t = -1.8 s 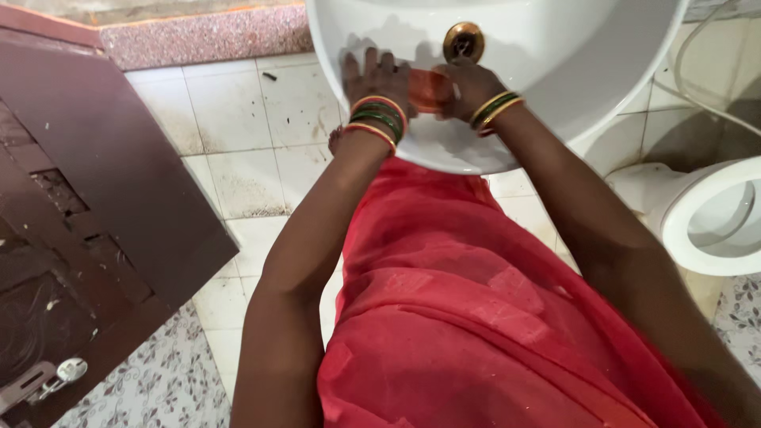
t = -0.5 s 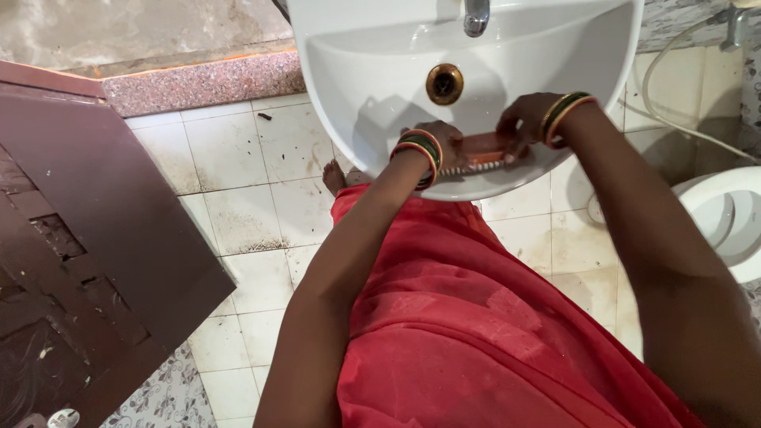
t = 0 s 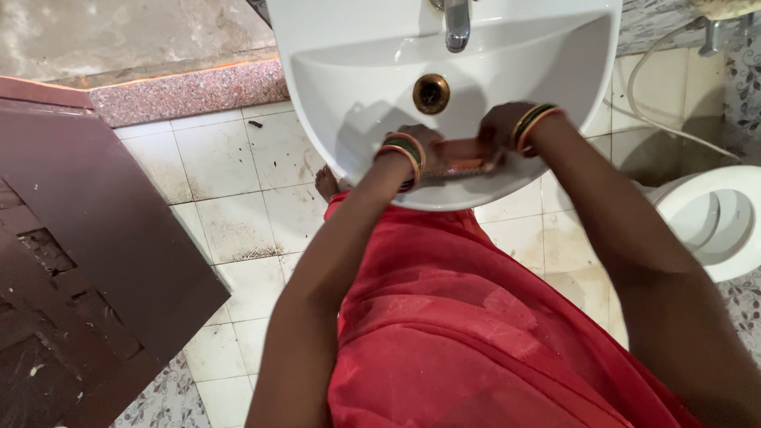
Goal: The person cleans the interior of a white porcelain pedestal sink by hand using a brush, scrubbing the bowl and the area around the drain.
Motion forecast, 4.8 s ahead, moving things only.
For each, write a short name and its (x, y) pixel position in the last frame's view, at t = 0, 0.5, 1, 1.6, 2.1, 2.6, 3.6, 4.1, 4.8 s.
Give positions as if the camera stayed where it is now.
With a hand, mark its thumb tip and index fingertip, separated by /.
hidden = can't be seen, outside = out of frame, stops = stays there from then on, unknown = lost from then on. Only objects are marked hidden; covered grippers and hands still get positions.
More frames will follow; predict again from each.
orange scrub brush with white bristles: (458, 156) (452, 149) (459, 128) (443, 151) (457, 134) (412, 123) (436, 162) (383, 114) (391, 120)
left hand: (447, 168)/(439, 153) (442, 169)/(423, 151) (452, 164)/(431, 114) (429, 162)/(417, 154) (447, 153)/(437, 138) (400, 131)/(389, 96) (424, 167)/(400, 161) (364, 117)/(360, 96) (379, 132)/(368, 118)
right hand: (493, 171)/(490, 147) (480, 163)/(478, 132) (479, 149)/(485, 104) (466, 173)/(457, 143) (480, 152)/(482, 124) (423, 150)/(431, 108) (462, 169)/(460, 154) (402, 143)/(403, 110) (406, 141)/(400, 103)

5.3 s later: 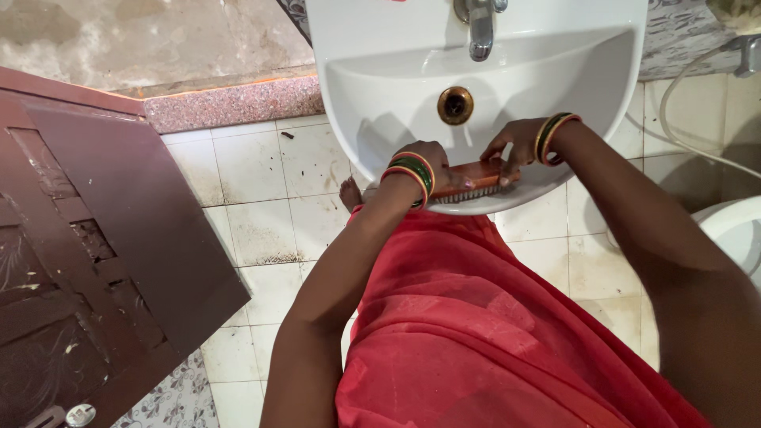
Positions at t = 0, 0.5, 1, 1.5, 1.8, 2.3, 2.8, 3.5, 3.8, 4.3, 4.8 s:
orange scrub brush with white bristles: (467, 180) (407, 123) (507, 140) (417, 125) (477, 159) (413, 135) (512, 148) (427, 123) (459, 168) (426, 116) (425, 153)
left hand: (467, 189)/(437, 177) (393, 117)/(387, 109) (487, 174)/(481, 145) (408, 127)/(403, 90) (442, 191)/(453, 142) (411, 155)/(395, 108) (473, 188)/(481, 153) (412, 153)/(409, 115) (444, 205)/(435, 178) (418, 169)/(403, 108) (427, 195)/(403, 145)
right hand: (509, 185)/(487, 162) (421, 148)/(420, 106) (543, 145)/(536, 123) (424, 157)/(438, 139) (498, 179)/(504, 153) (426, 162)/(428, 139) (543, 171)/(538, 142) (444, 154)/(456, 123) (495, 189)/(496, 164) (444, 153)/(459, 128) (450, 171)/(454, 159)

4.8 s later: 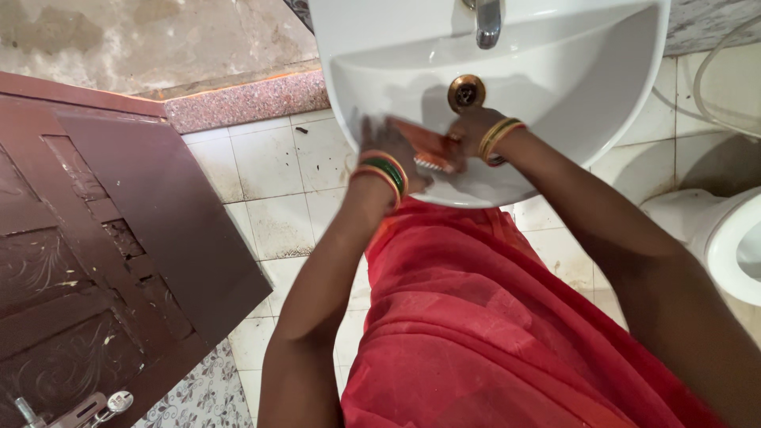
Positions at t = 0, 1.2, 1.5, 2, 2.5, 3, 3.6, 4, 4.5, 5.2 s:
orange scrub brush with white bristles: (424, 145) (444, 160) (463, 128) (469, 166) (460, 138) (440, 165) (481, 172) (421, 140) (471, 165) (476, 164)
left hand: (427, 188)/(401, 138) (450, 161)/(414, 160) (481, 156)/(443, 117) (456, 150)/(436, 156) (454, 140)/(431, 151) (426, 131)/(411, 139) (464, 148)/(453, 155) (404, 115)/(397, 100) (466, 174)/(439, 148) (492, 194)/(447, 158)
right hand: (452, 161)/(456, 149) (465, 184)/(469, 165) (482, 164)/(499, 141) (490, 181)/(492, 161) (491, 168)/(498, 142) (453, 175)/(458, 166) (499, 177)/(517, 175) (442, 175)/(441, 149) (499, 186)/(502, 167) (505, 185)/(510, 156)

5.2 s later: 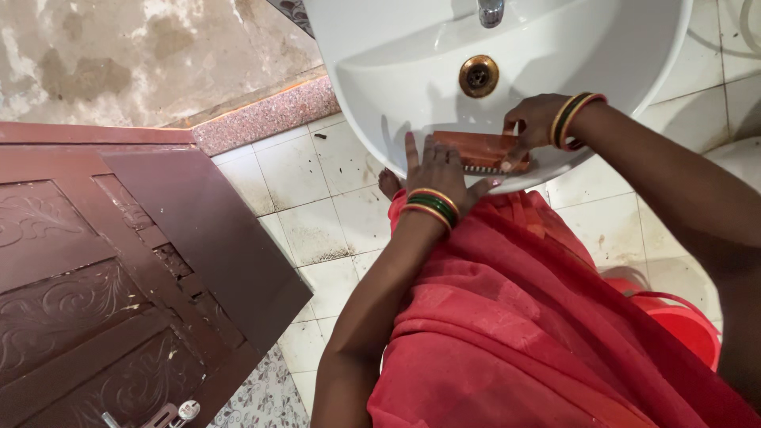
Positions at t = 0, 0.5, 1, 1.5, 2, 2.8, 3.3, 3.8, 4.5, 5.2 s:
orange scrub brush with white bristles: (478, 151) (434, 94) (421, 125) (539, 126) (539, 145) (432, 150) (478, 147) (413, 97) (410, 125) (477, 151)
left hand: (494, 180)/(447, 148) (463, 131)/(417, 98) (462, 165)/(407, 123) (551, 170)/(542, 146) (550, 140)/(522, 94) (481, 145)/(451, 131) (479, 152)/(475, 138) (432, 120)/(424, 84) (412, 141)/(399, 102) (453, 158)/(442, 132)
right hand: (511, 169)/(515, 138) (463, 119)/(473, 98) (454, 145)/(460, 138) (576, 137)/(597, 114) (549, 162)/(561, 132) (468, 177)/(459, 151) (495, 158)/(497, 132) (440, 126)/(443, 91) (437, 156)/(432, 117) (516, 155)/(502, 135)

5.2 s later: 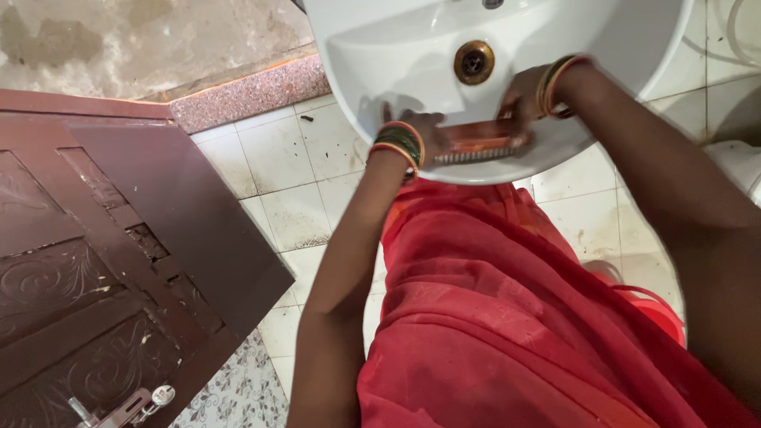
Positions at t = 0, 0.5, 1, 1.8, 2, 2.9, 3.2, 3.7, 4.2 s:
orange scrub brush with white bristles: (476, 140) (415, 117) (497, 147) (526, 95) (485, 115) (448, 159) (382, 121) (419, 157) (365, 62)
left hand: (452, 147)/(441, 119) (396, 122)/(385, 94) (474, 167)/(453, 134) (502, 131)/(483, 93) (457, 138)/(448, 104) (420, 178)/(409, 150) (357, 142)/(357, 99) (388, 189)/(382, 139) (332, 101)/(318, 45)
right hand: (516, 145)/(501, 124) (450, 152)/(438, 111) (537, 154)/(519, 121) (564, 96)/(555, 62) (515, 136)/(523, 105) (479, 191)/(472, 146) (410, 161)/(415, 112) (456, 191)/(455, 133) (398, 96)/(398, 27)

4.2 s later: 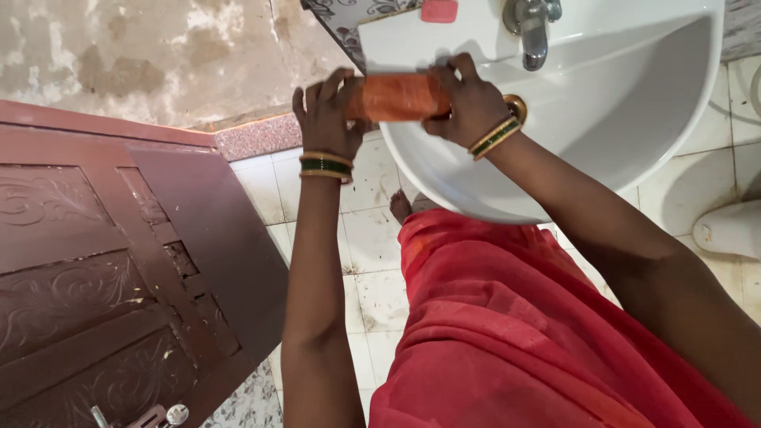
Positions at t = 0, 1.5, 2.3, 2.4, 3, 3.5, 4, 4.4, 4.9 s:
orange scrub brush with white bristles: (400, 97) (440, 186) (631, 146) (661, 117) (608, 149) (598, 101) (583, 125) (567, 129) (468, 169)
left hand: (366, 129)/(360, 80) (424, 210)/(405, 169) (595, 171)/(593, 130) (612, 140)/(616, 100) (569, 168)/(575, 140) (562, 130)/(565, 95) (556, 155)/(536, 142) (530, 151)/(521, 138) (452, 171)/(439, 143)
right hand: (427, 129)/(433, 70) (467, 205)/(460, 161) (663, 176)/(675, 133) (685, 149)/(704, 105) (634, 161)/(651, 127) (637, 88)/(657, 63) (618, 129)/(615, 105) (600, 143)/(606, 122) (495, 191)/(497, 167)

